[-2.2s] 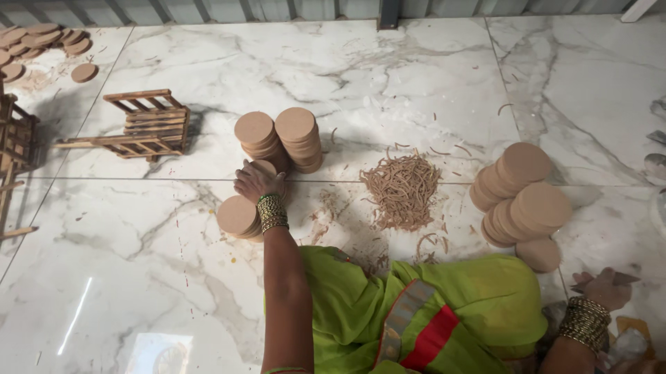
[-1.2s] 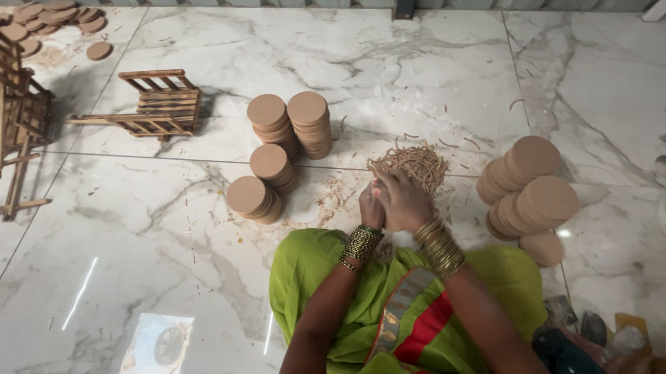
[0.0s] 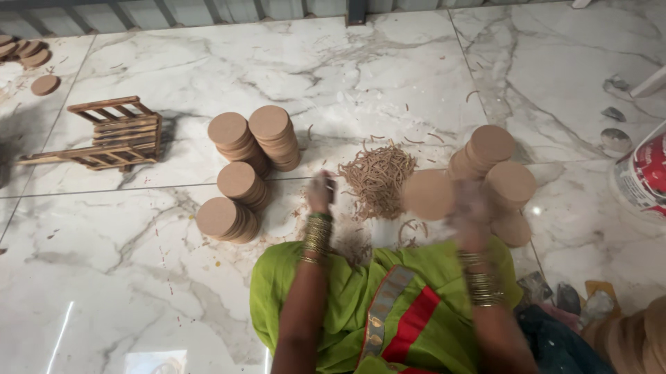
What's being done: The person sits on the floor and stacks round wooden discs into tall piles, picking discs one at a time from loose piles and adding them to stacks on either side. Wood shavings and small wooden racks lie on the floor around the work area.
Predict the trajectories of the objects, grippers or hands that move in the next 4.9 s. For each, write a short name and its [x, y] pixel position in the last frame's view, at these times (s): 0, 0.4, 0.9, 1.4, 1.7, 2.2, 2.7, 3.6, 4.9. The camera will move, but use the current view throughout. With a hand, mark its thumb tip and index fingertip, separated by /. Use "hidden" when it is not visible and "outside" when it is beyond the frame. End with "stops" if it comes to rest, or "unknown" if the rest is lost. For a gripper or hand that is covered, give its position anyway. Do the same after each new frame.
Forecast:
round wooden disc: [429, 194] [557, 218] [513, 217] [513, 217] [513, 217] [513, 217] [513, 217] hidden hidden
round wooden disc: [236, 180] [236, 180] [245, 154] [295, 178] [338, 191] [347, 184] [384, 167] [515, 211] [515, 217]
round wooden disc: hidden hidden hidden [238, 175] [238, 175] [238, 175] [238, 175] [252, 147] [375, 202]
small dark piece of sandpaper: [498, 214] [583, 234] [557, 219] [427, 202] [328, 188] hidden hidden hidden [360, 167]
left hand: [321, 163]/[335, 170] [274, 156]/[227, 141] [269, 145]/[217, 133] [283, 159]/[296, 153] [326, 167]/[339, 166] [354, 176]/[336, 162] [325, 155]/[321, 152] [271, 135]/[226, 136] [358, 172]/[367, 167]
right hand: [451, 194]/[465, 170] [575, 214]/[604, 206] [541, 208]/[563, 206] [458, 178]/[463, 160] [328, 207]/[334, 174] [334, 183]/[345, 153] [403, 166]/[410, 153] [526, 210]/[530, 207] [359, 179]/[343, 163]

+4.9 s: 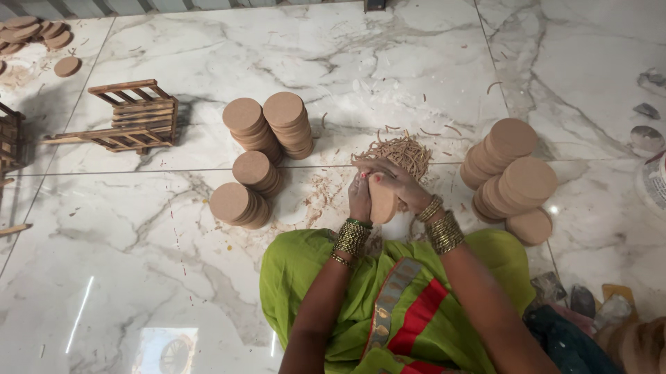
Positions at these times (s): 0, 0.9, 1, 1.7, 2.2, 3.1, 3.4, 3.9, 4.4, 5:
round wooden disc: [381, 199] [553, 184] [587, 197] [530, 227] [530, 227] [530, 227] [530, 227] [530, 227] hidden hidden
round wooden disc: [251, 167] [251, 167] [251, 167] [257, 153] [251, 149] [375, 199] [374, 191] [497, 184] [539, 225] [534, 229]
round wooden disc: hidden hidden hidden hidden hidden [252, 169] [252, 169] [252, 169] [252, 169] [238, 151]
small dark piece of sandpaper: [366, 164] [573, 211] [598, 226] [597, 216] [596, 209] [363, 169] [389, 182] [482, 209] [563, 232] [591, 217]
left hand: [366, 168]/[376, 162] [325, 140]/[308, 132] [302, 138]/[287, 124] [279, 148]/[229, 139] [237, 148]/[235, 127] [356, 166]/[365, 164] [359, 170]/[364, 169] [343, 151]/[332, 139] [267, 159]/[237, 144] [261, 138]/[203, 141]
right hand: [365, 176]/[350, 159] [556, 192]/[574, 189] [595, 204]/[614, 204] [554, 208]/[565, 213] [600, 197]/[608, 191] [361, 183]/[345, 159] [375, 184]/[380, 152] [516, 190]/[531, 170] [560, 215]/[579, 207] [584, 205]/[612, 193]

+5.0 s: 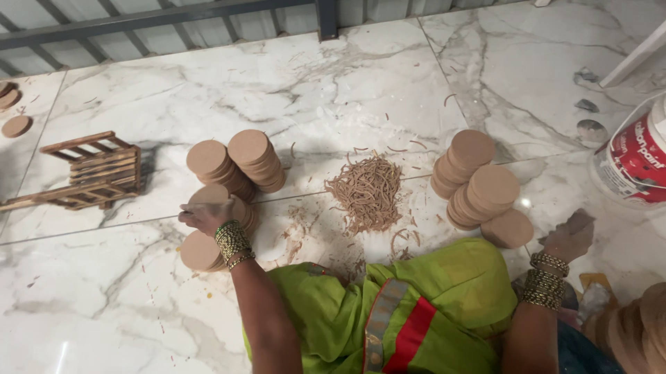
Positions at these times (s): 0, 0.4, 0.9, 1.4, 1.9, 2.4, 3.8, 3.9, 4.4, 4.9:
round wooden disc: [209, 201] [259, 209] [331, 228] [361, 233] [397, 221] [592, 240] [536, 246] stops
round wooden disc: hidden [225, 223] [225, 223] [225, 223] [225, 223] [225, 223] [247, 208] [261, 212] [323, 229] [374, 252]
small dark piece of sandpaper: [578, 221] [482, 226] [340, 232] [371, 224] [503, 244] [624, 261] hidden hidden hidden [368, 228]
left hand: [232, 184]/[169, 197] [238, 220]/[258, 195] [310, 214]/[320, 207] [339, 205]/[351, 204] [409, 234]/[395, 219] [249, 192]/[212, 183] [210, 208]/[240, 187] [221, 215]/[259, 188] [341, 225]/[309, 207] [360, 223]/[371, 223]
right hand: [568, 210]/[593, 195] [447, 205]/[449, 181] [321, 255]/[321, 224] [361, 228]/[364, 198] [384, 220]/[400, 187] [618, 238]/[664, 232] [540, 235]/[551, 239] [543, 235]/[557, 239] [547, 220]/[576, 202] [361, 238]/[353, 216]

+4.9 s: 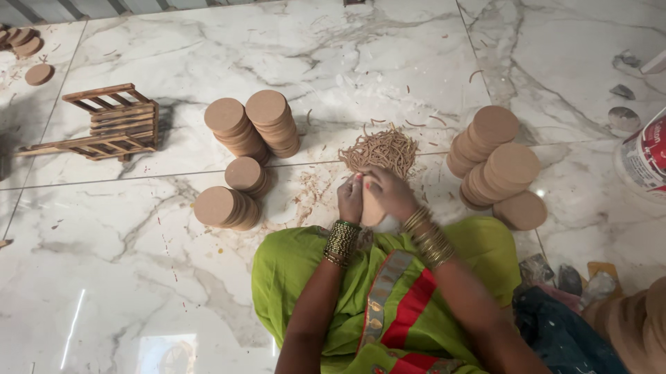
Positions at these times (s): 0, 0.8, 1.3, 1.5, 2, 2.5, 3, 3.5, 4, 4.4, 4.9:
round wooden disc: [373, 203] [385, 186] [380, 188] [383, 205] [567, 184] [520, 193] [521, 209] stops
round wooden disc: [242, 172] [242, 172] [242, 172] [242, 172] [242, 172] [242, 172] [233, 152] [331, 178] [380, 211] [359, 190] [378, 200]
small dark piece of sandpaper: [368, 171] [404, 175] [397, 174] [380, 173] [595, 205] [540, 203] [554, 196] [469, 190] [375, 184] [371, 194] [381, 166]
left hand: [362, 170]/[372, 171] [360, 171]/[370, 166] [355, 167]/[369, 176] [372, 170]/[379, 181] [280, 136]/[258, 131] [269, 146]/[231, 135] [253, 149]/[208, 135] [301, 161]/[332, 157] [369, 176]/[379, 171] [359, 177]/[374, 179] [364, 166]/[374, 170]
right hand: [360, 180]/[355, 160] [383, 177]/[392, 147] [386, 173]/[393, 144] [370, 189]/[362, 164] [572, 189]/[617, 173] [525, 186]/[555, 178] [549, 189]/[574, 176] [398, 182]/[405, 162] [357, 179]/[354, 159] [355, 202]/[352, 174] [378, 171]/[372, 144]

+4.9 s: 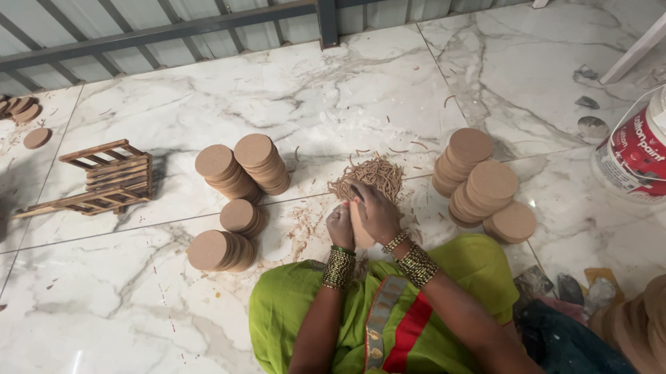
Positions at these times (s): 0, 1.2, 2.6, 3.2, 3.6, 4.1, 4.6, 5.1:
round wooden disc: [360, 223] [519, 205] [524, 206] [524, 206] [524, 206] hidden hidden hidden
round wooden disc: [236, 215] [236, 215] [366, 206] [355, 204] [400, 202] [548, 194] [525, 210] [525, 210]
round wooden disc: hidden hidden [249, 203] [249, 203] [249, 203] [249, 203] [249, 203] [227, 171]
small dark piece of sandpaper: [356, 191] [545, 218] [374, 204] [363, 200] [426, 204] [586, 213] [555, 207] [489, 205]
left hand: [344, 192]/[354, 196] [231, 166]/[207, 166] [352, 192]/[360, 190] [338, 184]/[353, 174] [382, 191]/[384, 191] [340, 182]/[340, 184] [260, 167]/[242, 164] [228, 154]/[215, 159]
right hand: [354, 196]/[345, 171] [529, 200]/[549, 201] [357, 216]/[358, 187] [340, 205]/[345, 180] [398, 196]/[406, 187] [568, 194]/[594, 192] [538, 189]/[582, 176] [492, 148]/[519, 149]

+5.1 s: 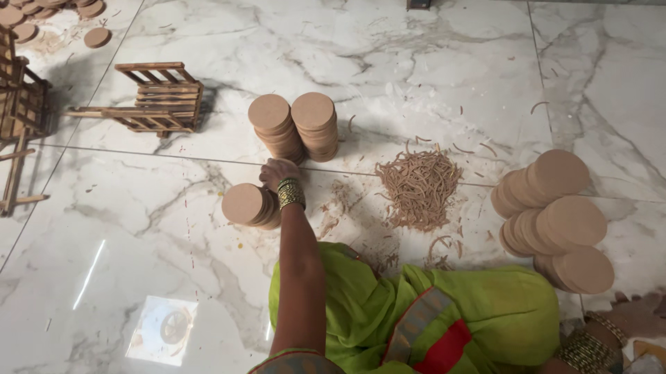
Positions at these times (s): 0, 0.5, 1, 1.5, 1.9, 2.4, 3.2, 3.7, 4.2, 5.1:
round wooden disc: [277, 170] [382, 225] [425, 271] [414, 258] [451, 279] outside [588, 266] [656, 346] stops
round wooden disc: hidden [292, 235] [292, 235] [292, 235] [292, 235] [292, 235] [299, 170] [342, 198] [476, 325] [489, 297]
small dark piece of sandpaper: [617, 347] [523, 321] [421, 294] [448, 294] [457, 315] outside [616, 293] outside hidden hidden
left hand: [285, 158]/[268, 159] [363, 211]/[396, 208] [449, 291]/[448, 268] [391, 243]/[418, 233] [432, 263]/[457, 255] [354, 214]/[338, 210] [312, 172]/[283, 155] [361, 200]/[340, 178] [479, 280]/[467, 258] [459, 253]/[451, 256]
right hand: [644, 266]/outside [527, 282]/[511, 263] [406, 299]/[411, 270] [428, 292]/[445, 265] [450, 316]/[455, 292] outside [604, 271]/[622, 279] outside [465, 316]/[481, 289] [486, 272]/[499, 250]

